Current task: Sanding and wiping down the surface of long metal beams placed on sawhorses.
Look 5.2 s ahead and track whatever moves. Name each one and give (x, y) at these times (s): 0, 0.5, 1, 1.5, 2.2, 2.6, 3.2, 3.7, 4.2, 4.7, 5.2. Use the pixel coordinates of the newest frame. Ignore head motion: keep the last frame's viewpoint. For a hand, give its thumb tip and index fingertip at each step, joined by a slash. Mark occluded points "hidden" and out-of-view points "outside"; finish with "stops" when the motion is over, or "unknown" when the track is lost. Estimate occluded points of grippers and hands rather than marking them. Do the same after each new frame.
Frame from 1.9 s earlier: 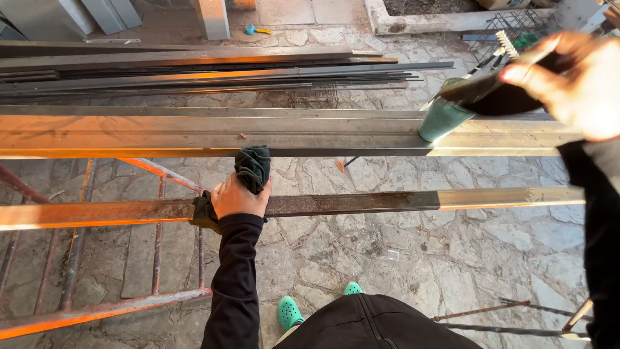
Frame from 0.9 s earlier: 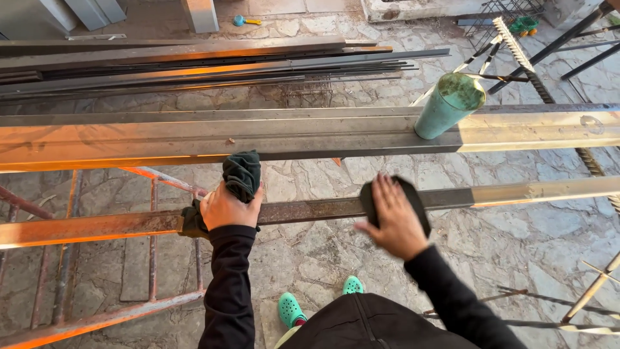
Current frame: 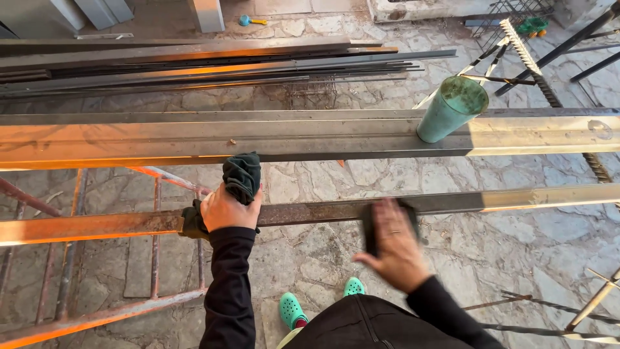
dark abrasive pad: (389, 225) (421, 202) (382, 201) (387, 216) (387, 223) (396, 221) (420, 190) (411, 209) (443, 208) (432, 202) (387, 211)
right hand: (349, 262)/(374, 204) (374, 215)/(408, 178) (336, 215)/(366, 175) (342, 252)/(371, 200) (346, 258)/(377, 202) (357, 251)/(385, 201) (376, 199)/(408, 172) (365, 227)/(402, 182) (403, 225)/(431, 189) (385, 220)/(415, 176) (343, 242)/(369, 189)

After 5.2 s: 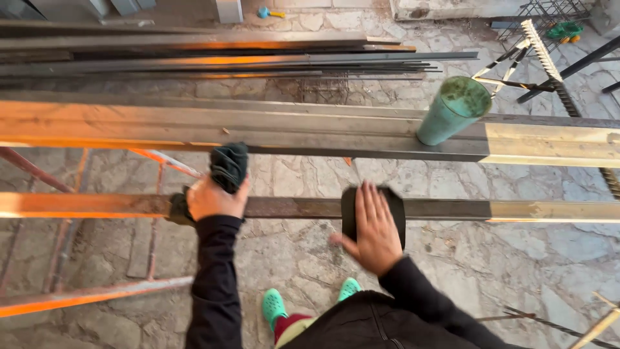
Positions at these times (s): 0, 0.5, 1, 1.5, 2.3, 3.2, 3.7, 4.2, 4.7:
dark abrasive pad: (373, 213) (337, 224) (363, 212) (332, 201) (345, 196) (309, 218) (359, 213) (412, 209) (317, 207)
right hand: (325, 241)/(356, 189) (297, 246)/(329, 204) (320, 210)/(370, 189) (284, 203)/(325, 174) (296, 198)/(330, 179) (256, 238)/(302, 191) (319, 227)/(350, 192) (371, 196)/(417, 187) (284, 223)/(308, 182)

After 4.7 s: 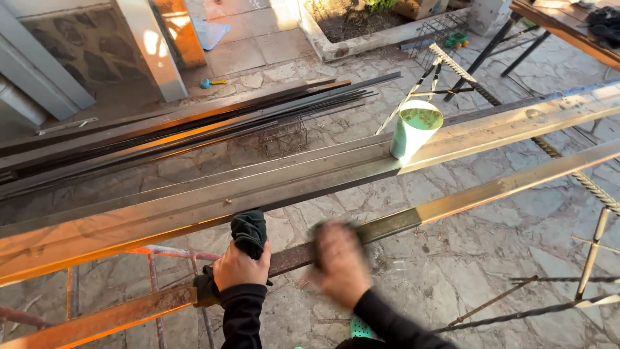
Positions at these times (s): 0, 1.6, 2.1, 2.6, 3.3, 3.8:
dark abrasive pad: (337, 243) (446, 199) (415, 212) (381, 232) (412, 218) (323, 258)
right hand: (313, 268)/(322, 224) (404, 200)/(435, 185) (432, 208)/(437, 193) (352, 245)/(378, 208) (378, 233)/(402, 207) (307, 277)/(326, 233)

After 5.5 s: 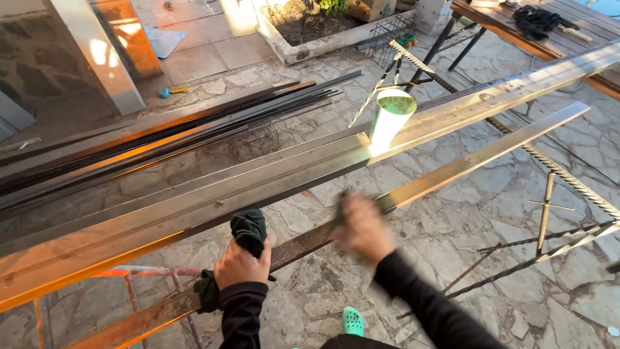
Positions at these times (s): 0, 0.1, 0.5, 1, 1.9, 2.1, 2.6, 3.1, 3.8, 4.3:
dark abrasive pad: (358, 212) (413, 189) (427, 176) (415, 183) (414, 197) (443, 166) (407, 181) (381, 210) (433, 176) (351, 226)
dark green rag: (248, 234) (247, 233) (247, 234) (242, 236) (236, 239) (235, 238) (233, 240) (240, 234) stops
left hand: (266, 240)/(245, 246) (265, 240)/(244, 247) (265, 240)/(245, 247) (261, 242)/(242, 254) (256, 244)/(236, 258) (255, 244)/(234, 260) (255, 244)/(232, 264) (260, 238)/(238, 258) (260, 241)/(241, 253) (262, 241)/(242, 252)
right hand: (342, 228)/(350, 195) (391, 185)/(396, 184) (391, 180)/(404, 182) (395, 192)/(414, 170) (392, 217)/(404, 180) (415, 177)/(432, 164) (391, 195)/(400, 178) (365, 226)/(378, 188) (406, 183)/(428, 164) (337, 244)/(351, 198)

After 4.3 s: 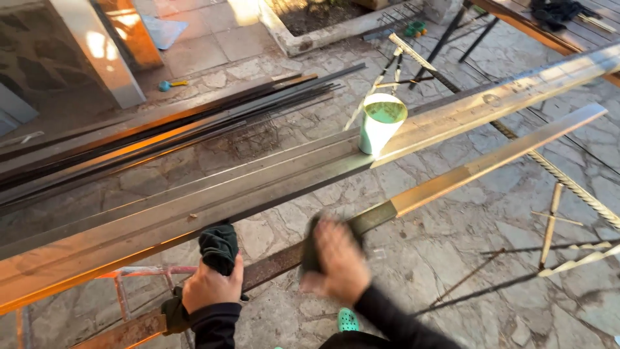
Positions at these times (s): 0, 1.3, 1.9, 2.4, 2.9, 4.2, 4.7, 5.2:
dark abrasive pad: (330, 243) (381, 214) (394, 217) (423, 194) (423, 193) (460, 173) (443, 196) (461, 176)
dark green rag: (218, 249) (214, 250) (212, 253) (207, 253) stops
left hand: (238, 256)/(216, 267) (233, 255)/(214, 273) (231, 258)/(210, 272) (230, 256)/(208, 279) stops
right hand: (315, 263)/(331, 213) (348, 243)/(371, 200) (366, 236)/(389, 193) (389, 223)/(411, 180) (393, 216)/(416, 174) (436, 192)/(456, 162) (422, 215)/(440, 177) (436, 194)/(455, 164)

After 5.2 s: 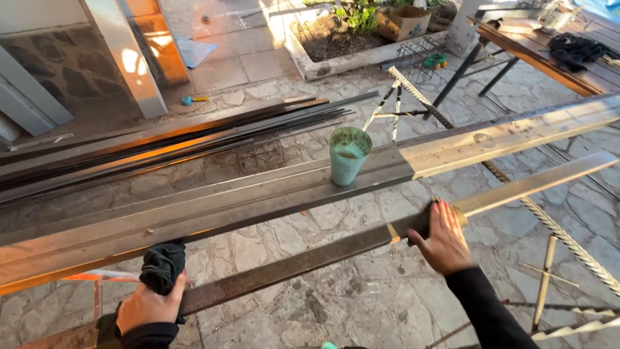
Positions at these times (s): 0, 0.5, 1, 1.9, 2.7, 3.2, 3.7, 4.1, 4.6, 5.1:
dark abrasive pad: (435, 220) (419, 233) (437, 222) (411, 221) (405, 242) (431, 216) (399, 224) (369, 240) (359, 252) (359, 231)
right hand: (407, 236)/(431, 206) (396, 250)/(414, 210) (411, 243)/(428, 207) (384, 230)/(407, 199) (386, 261)/(399, 217) (401, 230)/(423, 201) (373, 233)/(398, 204) (339, 254)/(371, 215) (328, 277)/(354, 232) (323, 253)/(354, 216)

